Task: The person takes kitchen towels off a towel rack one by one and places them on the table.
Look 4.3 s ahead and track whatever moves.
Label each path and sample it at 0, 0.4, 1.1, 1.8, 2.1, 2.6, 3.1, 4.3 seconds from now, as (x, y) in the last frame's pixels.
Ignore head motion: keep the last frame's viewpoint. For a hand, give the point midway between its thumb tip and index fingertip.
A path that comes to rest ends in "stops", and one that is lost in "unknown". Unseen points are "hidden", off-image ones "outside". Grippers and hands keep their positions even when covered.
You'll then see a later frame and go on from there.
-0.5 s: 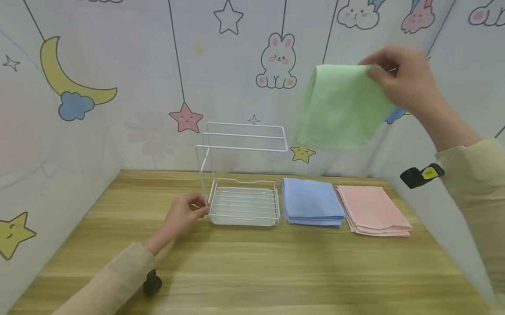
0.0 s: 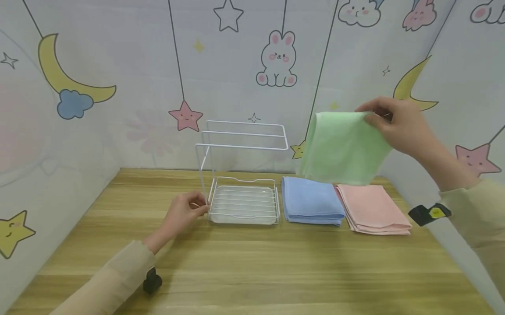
green kitchen towel: (345, 149) (343, 184) (338, 236) (332, 254) (331, 255) (329, 259) stops
right hand: (355, 116) (348, 154) (340, 204) (323, 215) (316, 219) (312, 223) (312, 225) (317, 228)

